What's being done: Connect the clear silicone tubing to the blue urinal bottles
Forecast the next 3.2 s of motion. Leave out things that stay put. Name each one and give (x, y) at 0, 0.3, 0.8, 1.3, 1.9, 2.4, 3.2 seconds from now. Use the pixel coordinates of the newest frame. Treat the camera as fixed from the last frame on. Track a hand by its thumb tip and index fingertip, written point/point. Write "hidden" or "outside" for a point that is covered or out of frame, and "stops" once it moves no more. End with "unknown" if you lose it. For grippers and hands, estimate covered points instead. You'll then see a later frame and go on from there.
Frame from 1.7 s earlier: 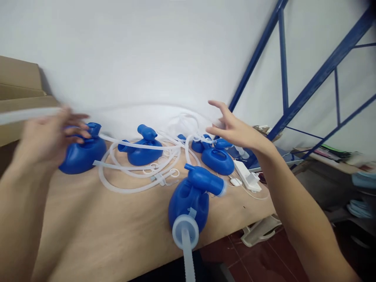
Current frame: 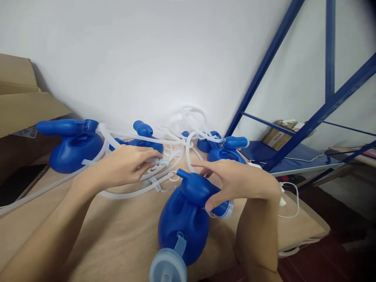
blue urinal bottle with funnel: hidden (182, 211) (178, 197) (180, 199) (187, 209) stops
clear silicone tube with cap: (105, 141) (110, 136) (107, 134) (112, 133) (114, 132) (124, 134) (126, 134)
left hand: (152, 162)/(163, 161) (164, 171)/(169, 168) (165, 162)/(163, 161) (167, 165)/(165, 165) (173, 167)/(177, 162) (180, 170)/(175, 173) (182, 174)/(181, 165)

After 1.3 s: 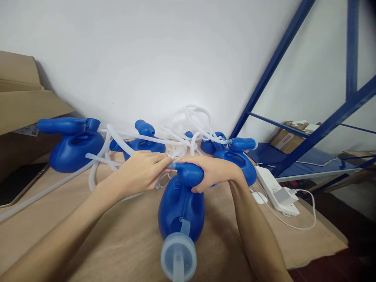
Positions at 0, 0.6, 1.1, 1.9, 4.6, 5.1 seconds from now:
blue urinal bottle with funnel: (182, 205) (189, 217) (190, 217) (189, 217) (190, 219) hidden
clear silicone tube with cap: (109, 132) (111, 131) (123, 133) (124, 133) stops
left hand: (169, 167)/(166, 167) (175, 169)/(179, 165) (182, 174)/(177, 177) (185, 177)/(183, 168) (186, 175)/(170, 199) (192, 174)/(172, 192)
right hand: (193, 191)/(172, 164) (197, 199)/(175, 170) (195, 199)/(174, 169) (196, 200)/(179, 175) (197, 199)/(181, 173) unknown

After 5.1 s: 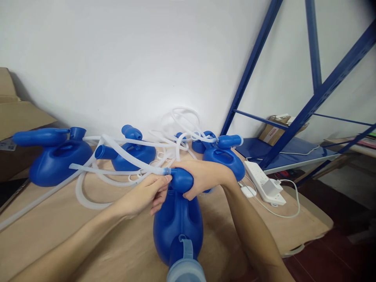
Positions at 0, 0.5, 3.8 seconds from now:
clear silicone tube with cap: (103, 138) (103, 137) (250, 104)
left hand: (175, 174)/(158, 194) (171, 177)/(160, 196) (112, 164)/(129, 144)

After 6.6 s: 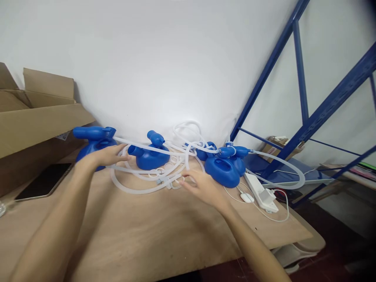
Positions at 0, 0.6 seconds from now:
blue urinal bottle with funnel: (152, 156) (151, 145)
left hand: (132, 154)/(127, 144) (139, 134)/(130, 126)
right hand: (181, 181)/(181, 178) (162, 185)/(159, 177)

